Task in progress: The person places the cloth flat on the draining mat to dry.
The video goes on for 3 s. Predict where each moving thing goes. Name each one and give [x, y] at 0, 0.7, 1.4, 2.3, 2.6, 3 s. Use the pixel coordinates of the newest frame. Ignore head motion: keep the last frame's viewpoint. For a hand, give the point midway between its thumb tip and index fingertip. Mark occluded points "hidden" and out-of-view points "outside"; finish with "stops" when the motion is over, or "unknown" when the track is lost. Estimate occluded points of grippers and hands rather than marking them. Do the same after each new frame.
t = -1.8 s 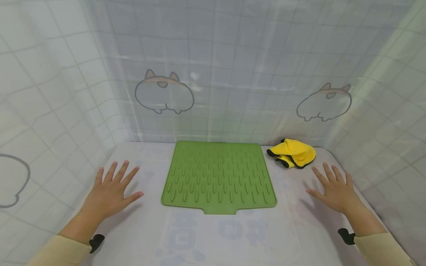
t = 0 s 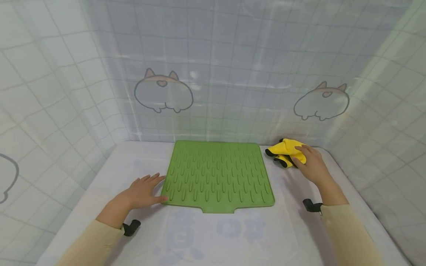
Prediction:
right hand: [291, 153] [289, 148] [283, 148] [282, 148] [283, 149] [286, 145]

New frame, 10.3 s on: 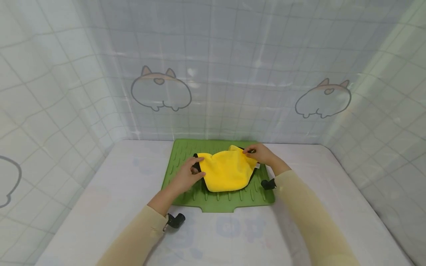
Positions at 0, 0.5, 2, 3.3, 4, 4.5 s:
yellow cloth with black trim: [226, 169] [223, 163] [221, 166] [221, 173] [220, 176] [220, 177]
left hand: [198, 167] [186, 157] [189, 172] [182, 176] [182, 182] [182, 166]
right hand: [239, 154] [247, 152] [246, 160] [249, 178] [247, 180] [247, 161]

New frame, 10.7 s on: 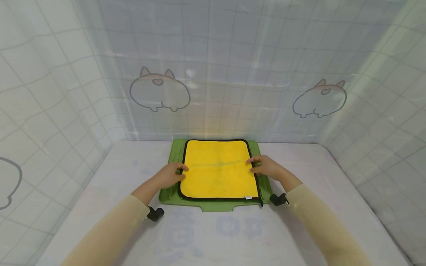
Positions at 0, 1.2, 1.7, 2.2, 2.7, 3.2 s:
left hand: [181, 174] [181, 189] [178, 184] [195, 180] [199, 186] [194, 183]
right hand: [242, 168] [247, 181] [248, 175] [228, 173] [224, 181] [233, 175]

